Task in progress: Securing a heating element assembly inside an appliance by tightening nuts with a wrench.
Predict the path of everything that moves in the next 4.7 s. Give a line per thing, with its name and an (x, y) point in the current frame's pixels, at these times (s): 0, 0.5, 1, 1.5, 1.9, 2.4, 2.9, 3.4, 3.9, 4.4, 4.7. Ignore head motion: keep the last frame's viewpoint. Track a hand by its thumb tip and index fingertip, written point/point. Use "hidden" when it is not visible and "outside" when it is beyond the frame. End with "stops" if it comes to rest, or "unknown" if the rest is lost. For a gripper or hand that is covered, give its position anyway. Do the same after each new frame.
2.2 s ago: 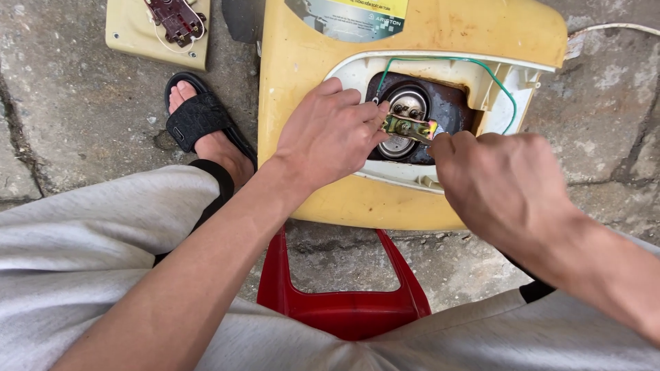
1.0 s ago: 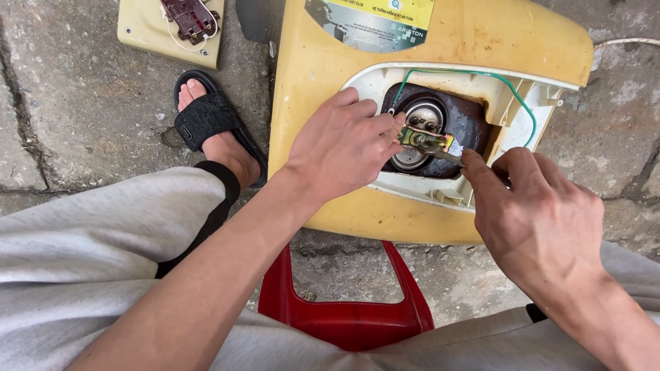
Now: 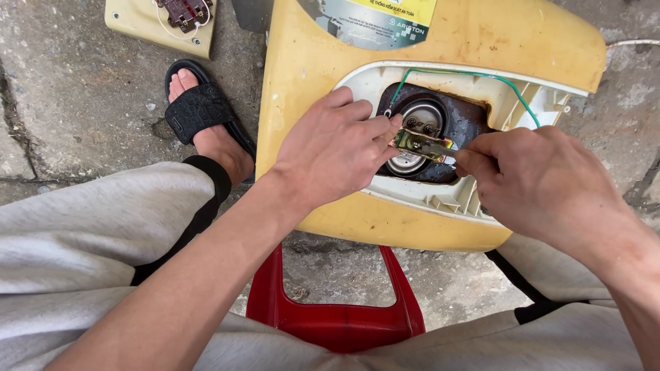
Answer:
silver metal wrench: (448, 153) (440, 156) (436, 159) (430, 157) (429, 157) (440, 158) (439, 162) (434, 157) (435, 159) (438, 157) (434, 164)
right hand: (468, 153)/(474, 183) (460, 152)/(469, 173) (481, 189)/(450, 153) (461, 168)/(448, 150) (473, 183)/(464, 205) (484, 167)/(485, 198) (475, 191)/(455, 154) (476, 177)/(453, 151) (482, 189)/(468, 192) (467, 168)/(479, 195) (451, 173)/(453, 176)

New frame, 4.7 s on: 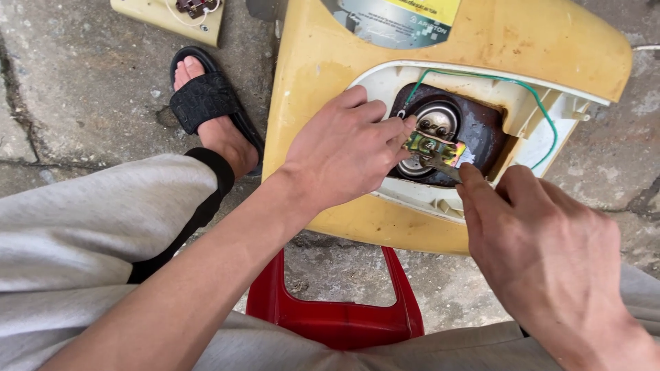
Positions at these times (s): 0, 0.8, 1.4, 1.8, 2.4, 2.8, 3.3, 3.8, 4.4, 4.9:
silver metal wrench: (451, 172) (450, 164) (450, 161) (453, 169) (451, 165) (448, 164) (458, 155) (464, 170) (469, 171) (455, 166)
right hand: (468, 182)/(470, 185) (495, 199)/(469, 167) (495, 175)/(482, 173) (494, 213)/(471, 160) (494, 207)/(468, 159) (503, 201)/(480, 206) (477, 158)/(469, 186) (469, 178)/(505, 212) (469, 182)/(522, 212) (467, 179)/(507, 208)

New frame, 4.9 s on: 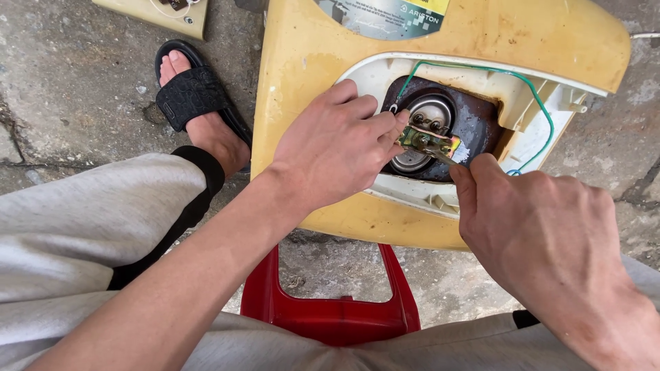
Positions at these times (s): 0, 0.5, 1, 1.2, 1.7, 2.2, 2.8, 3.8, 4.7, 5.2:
silver metal wrench: (447, 160) (440, 159) (431, 147) hidden hidden hidden (456, 159) (475, 111) (514, 134) (518, 116)
left hand: (397, 146)/(403, 112) (400, 147)/(403, 113) (400, 138)/(389, 132) (388, 132)/(382, 137) (380, 121)/(382, 145) (387, 128)/(386, 141) (384, 122)/(385, 146) (386, 118)/(388, 140) (462, 142)/(461, 138) (462, 128)/(456, 126)
right hand: (459, 173)/(499, 203) (442, 170)/(493, 220) (461, 183)/(460, 187) (463, 178)/(458, 163) (423, 146)/(461, 187) (466, 158)/(507, 196) (487, 183)/(496, 179) (471, 120)/(500, 116) (479, 169)/(482, 166) (479, 159)/(491, 135)

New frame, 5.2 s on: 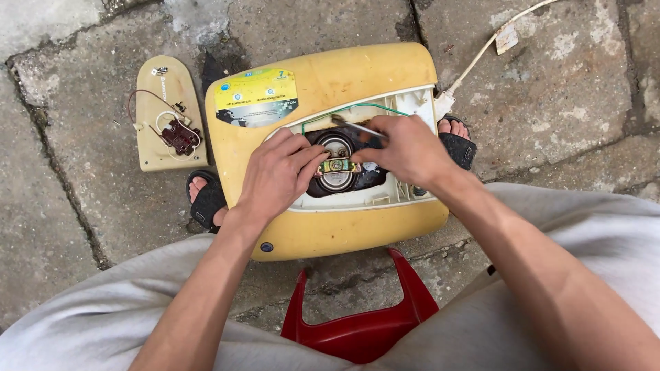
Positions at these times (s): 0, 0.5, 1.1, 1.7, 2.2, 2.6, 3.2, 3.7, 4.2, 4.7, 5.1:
silver metal wrench: (366, 130) (365, 155) (395, 184) (355, 216) (354, 210) (357, 215) (351, 223) (356, 231) (380, 208) (368, 163) (332, 157)
left hand: (324, 153)/(324, 152) (319, 181)/(306, 158) (324, 183)/(291, 131) (262, 149)/(222, 116) (265, 153)/(232, 122) (268, 149)/(231, 110) (268, 148)/(226, 107) (274, 145)/(233, 106) (293, 151)/(242, 109) (317, 179)/(259, 111) (315, 177)/(261, 112)
right hand: (357, 164)/(362, 147) (367, 170)/(383, 165) (397, 197)/(396, 219) (364, 228)/(361, 255) (364, 218)/(360, 246) (368, 228)/(358, 249) (362, 235)/(367, 270) (369, 243)/(373, 280) (396, 228)/(391, 261) (383, 181)/(385, 195) (347, 162)/(366, 180)

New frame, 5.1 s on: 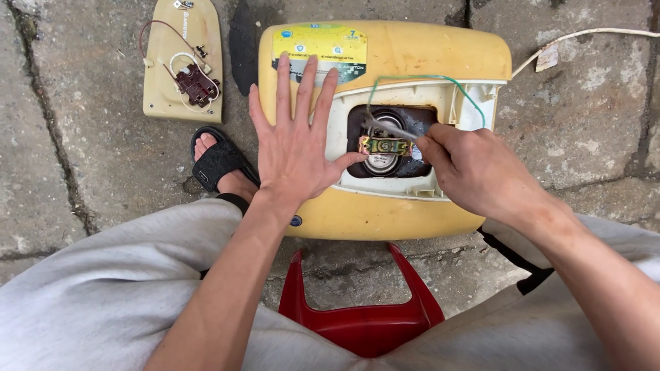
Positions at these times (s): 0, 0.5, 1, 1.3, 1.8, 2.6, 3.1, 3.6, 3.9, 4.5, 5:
silver metal wrench: (402, 134) (409, 134) (409, 159) (401, 176) (378, 217) (359, 193) (364, 193) (362, 196) (354, 199) (366, 191) (375, 234)
left hand: (369, 153)/(333, 67) (308, 92)/(269, 54) (247, 81)/(222, 72) (259, 75)/(229, 67) (274, 71)/(238, 68) (272, 76)/(241, 68) (274, 75)/(243, 64) (273, 75)/(243, 65) (274, 75)/(244, 63) (284, 74)/(250, 64) (286, 71)/(254, 61)
right hand: (419, 142)/(434, 167) (433, 161)/(444, 167) (436, 170)/(460, 176) (426, 182)/(446, 195) (385, 243)/(386, 270) (366, 210)/(363, 242) (368, 212)/(368, 242) (371, 217)/(366, 245) (359, 212)/(359, 244) (369, 216)/(354, 229) (388, 257)/(390, 287)

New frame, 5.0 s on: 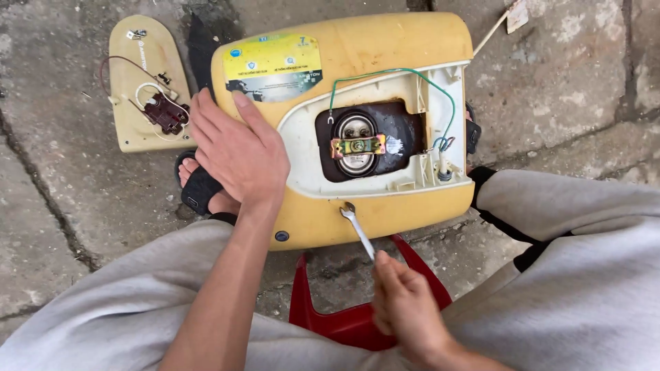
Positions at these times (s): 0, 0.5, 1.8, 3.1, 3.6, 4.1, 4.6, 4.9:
silver metal wrench: (362, 236) (391, 158) (375, 145) (391, 148) (383, 156) (389, 137) (371, 142) (363, 149)
left hand: (236, 97)/(204, 90) (235, 96)/(200, 91) (228, 104)/(197, 97) (229, 102)/(194, 98) (228, 102)/(188, 96) (226, 105)/(215, 111) (232, 106)/(235, 117) (224, 107)/(235, 113)
right hand: (379, 256)/(384, 286) (440, 151)/(420, 157) (394, 150)/(420, 139) (415, 159)/(414, 139) (401, 165)/(410, 148) (413, 131)/(407, 122) (381, 136)/(416, 145) (374, 143)/(396, 147)

